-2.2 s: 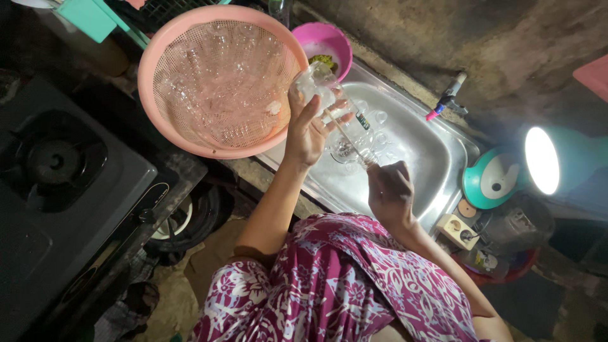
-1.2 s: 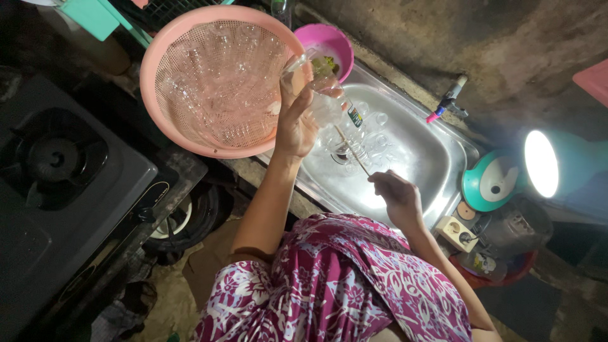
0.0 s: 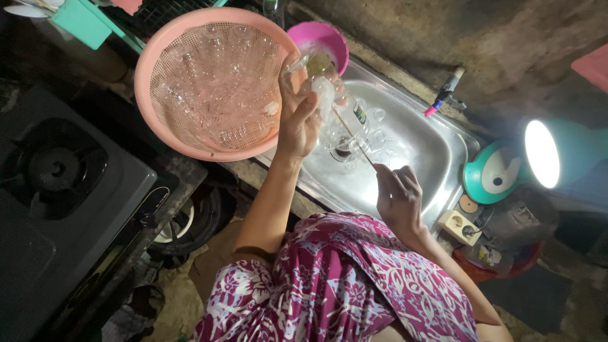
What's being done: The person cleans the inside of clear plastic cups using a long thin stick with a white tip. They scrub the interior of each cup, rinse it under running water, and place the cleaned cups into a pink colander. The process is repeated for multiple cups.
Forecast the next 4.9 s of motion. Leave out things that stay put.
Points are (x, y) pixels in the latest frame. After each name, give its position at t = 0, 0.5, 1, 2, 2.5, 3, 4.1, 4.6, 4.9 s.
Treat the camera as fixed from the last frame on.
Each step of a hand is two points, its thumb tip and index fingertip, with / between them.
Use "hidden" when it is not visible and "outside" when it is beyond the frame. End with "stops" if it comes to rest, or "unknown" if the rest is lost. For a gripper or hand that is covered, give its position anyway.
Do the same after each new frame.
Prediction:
clear plastic bottle with dark label: (331, 101) (333, 104) (326, 97) (316, 76) (325, 85) (325, 78) (315, 72) (331, 81) (339, 80)
long thin wooden stick: (355, 139) (349, 140) (361, 138) (355, 151) (361, 141) (360, 142) (359, 133) (365, 147) (364, 152)
white cloth wad: (323, 96) (321, 95) (330, 100) (341, 119) (330, 118) (351, 107) (328, 106) (328, 120) (339, 123)
left hand: (315, 97)/(294, 53) (312, 94)/(310, 50) (314, 88)/(303, 56) (284, 66)/(305, 31) (323, 71)/(291, 51) (325, 69)/(303, 46) (330, 61)/(281, 39) (340, 68)/(304, 42) (345, 66)/(318, 39)
right hand: (380, 173)/(377, 167) (380, 185)/(373, 186) (384, 167)/(382, 157) (369, 189)/(365, 181) (387, 162)/(379, 151) (372, 173)/(369, 169) (385, 159)/(373, 148) (392, 162)/(386, 156) (379, 165)/(375, 163)

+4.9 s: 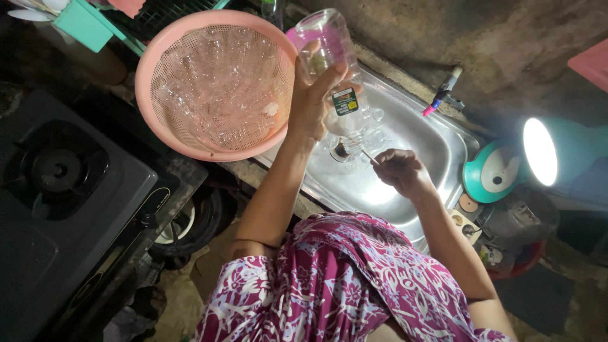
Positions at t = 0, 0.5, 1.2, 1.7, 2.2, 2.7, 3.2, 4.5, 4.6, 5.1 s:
clear plastic bottle with dark label: (336, 81) (330, 78) (342, 62) (325, 67) (331, 75) (329, 81) (309, 81) (359, 106) (365, 108) (407, 137)
long thin wooden stick: (364, 152) (361, 147) (367, 131) (365, 126) (363, 144) (356, 144) (345, 145) (379, 164) (386, 166) (421, 187)
white cloth wad: (338, 123) (329, 122) (344, 103) (336, 93) (331, 113) (331, 114) (321, 108) (356, 135) (365, 137) (407, 156)
left hand: (342, 66)/(314, 40) (334, 68)/(309, 40) (327, 56)/(297, 37) (332, 57)/(303, 43) (340, 63)/(313, 46) (326, 68)/(315, 56) (299, 66)/(320, 63) (361, 98)/(349, 90) (367, 102)/(359, 95) (402, 131)/(396, 124)
right hand: (379, 164)/(375, 162) (387, 162)/(381, 160) (388, 155)/(382, 151) (388, 153)/(381, 141) (388, 158)/(377, 151) (378, 159)/(373, 158) (364, 161)/(358, 161) (394, 179)/(394, 181) (402, 183)/(397, 185) (430, 203)/(425, 205)

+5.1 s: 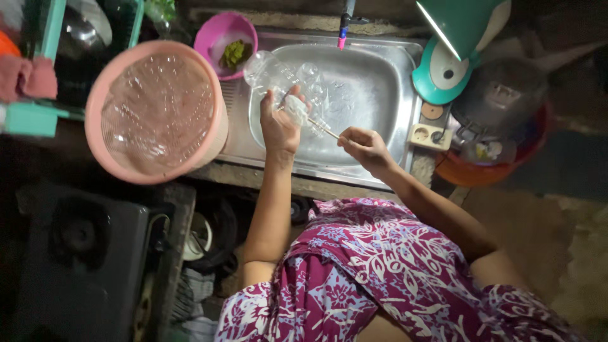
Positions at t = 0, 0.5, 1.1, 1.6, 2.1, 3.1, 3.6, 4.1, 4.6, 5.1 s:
clear plastic bottle with dark label: (285, 90) (295, 71) (295, 63) (293, 72) (287, 71) (282, 89) (269, 83) (247, 74) (245, 72) (257, 80)
long thin wooden stick: (327, 131) (341, 112) (333, 112) (331, 104) (317, 103) (321, 124) (330, 121) (328, 111) (333, 67) (327, 72)
white cloth wad: (295, 109) (310, 90) (307, 89) (304, 88) (287, 72) (287, 108) (292, 110) (286, 103) (289, 100) (303, 103)
left hand: (265, 92)/(274, 81) (294, 63)/(291, 62) (295, 62)/(287, 48) (290, 70)/(280, 59) (280, 78)/(275, 61) (271, 87)/(272, 80) (257, 76)/(256, 72) (235, 67)/(224, 66) (233, 67)/(219, 70) (243, 70)/(239, 77)
right hand: (343, 142)/(341, 146) (358, 120)/(357, 128) (351, 125)/(345, 125) (353, 114)/(345, 116) (342, 134)/(327, 114) (348, 140)/(334, 130) (364, 127)/(349, 121) (373, 121)/(353, 113) (335, 115)/(341, 103) (326, 116)/(325, 111)

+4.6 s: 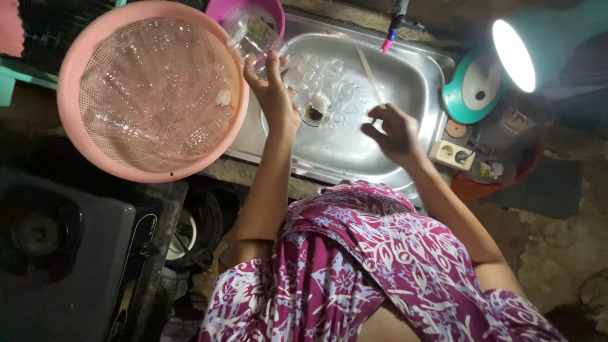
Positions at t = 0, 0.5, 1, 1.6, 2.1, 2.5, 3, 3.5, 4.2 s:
clear plastic bottle with dark label: (281, 65) (289, 75) (295, 82) (299, 99) (288, 88) (288, 86) (310, 92) (336, 111) (323, 135)
long thin wooden stick: (371, 80) (361, 83) (353, 85) (389, 69) (373, 77) (372, 80) (348, 71) (353, 89) (323, 132)
white cloth wad: (319, 103) (330, 108) (338, 114) (369, 118) (357, 150) (349, 150) (365, 100) (387, 104) (348, 135)
left hand: (274, 57)/(251, 57) (281, 62)/(267, 68) (288, 71)/(279, 81) (280, 86)/(288, 96) (273, 90)/(270, 87) (274, 92)/(271, 83) (288, 92)/(305, 100) (344, 136)/(348, 126) (328, 133)/(325, 130)
right hand: (362, 127)/(369, 116) (351, 126)/(350, 120) (357, 117)/(352, 114) (368, 106)/(369, 100) (354, 122)/(343, 112) (351, 116)/(334, 110) (365, 95)/(353, 97) (396, 102)/(387, 97) (349, 134)/(345, 133)

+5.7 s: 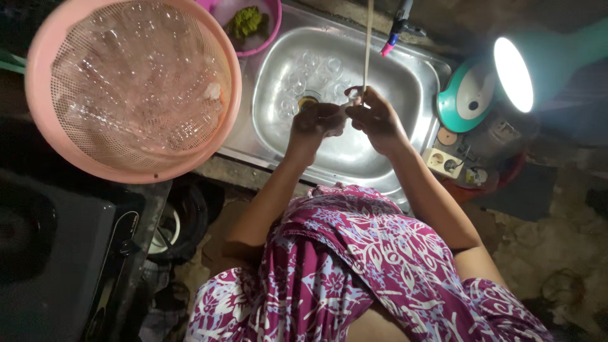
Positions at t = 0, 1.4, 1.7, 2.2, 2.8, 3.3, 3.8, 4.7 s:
long thin wooden stick: (368, 52) (357, 86) (351, 64) (233, 23) (267, 24) outside (329, 79) (299, 86)
white cloth wad: (350, 101) (343, 129) (332, 121) (241, 81) (268, 86) (317, 86) (341, 107) (322, 112)
clear plastic bottle: hidden hidden hidden hidden (171, 79) (234, 53) (302, 86) (295, 91)
left hand: (337, 116)/(337, 109) (340, 109)/(343, 105) (270, 81)/(270, 80) (218, 94)/(201, 80) (196, 82)/(172, 54) (192, 42)/(223, 37) (267, 71)/(292, 92) (257, 78)/(282, 98)
right hand: (350, 112)/(348, 95) (351, 126)/(353, 113) (337, 120)/(342, 115) (246, 82)/(246, 80) (277, 84)/(278, 80) (326, 77)/(333, 62) (339, 113)/(344, 108) (338, 118)/(335, 110)

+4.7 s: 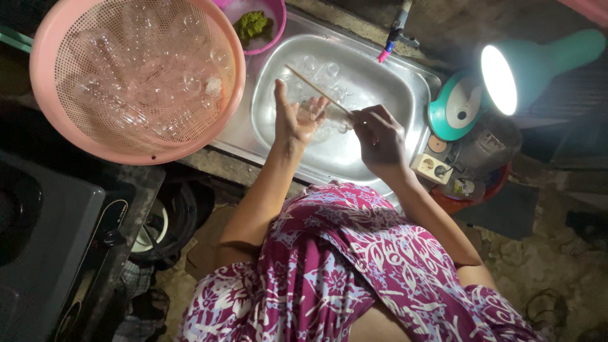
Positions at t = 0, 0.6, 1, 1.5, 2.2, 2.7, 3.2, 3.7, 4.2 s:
long thin wooden stick: (320, 91) (376, 112) (382, 114) (354, 103) (355, 117) (352, 117) (341, 114) (335, 106) (343, 103)
white cloth wad: (340, 118) (317, 99) (316, 98) (315, 91) (310, 96) (311, 91) (301, 82) (295, 75) (313, 60)
clear plastic bottle: (309, 100) (294, 81) (291, 79) (302, 74) (306, 55) (300, 53) (298, 62) (313, 61) (315, 62)
left hand: (275, 83)/(294, 106) (264, 68)/(282, 87) (259, 65)/(274, 82) (268, 54)/(274, 53) (293, 39)/(275, 18) (282, 40)/(273, 18) (270, 44)/(273, 27) (272, 47)/(287, 26) (276, 46)/(292, 22)
right hand: (355, 124)/(353, 117) (432, 140)/(418, 123) (440, 139)/(431, 125) (398, 131)/(394, 122) (399, 133)/(390, 128) (403, 144)/(394, 143) (380, 139)/(370, 135) (375, 137)/(368, 128) (368, 149)/(361, 143)

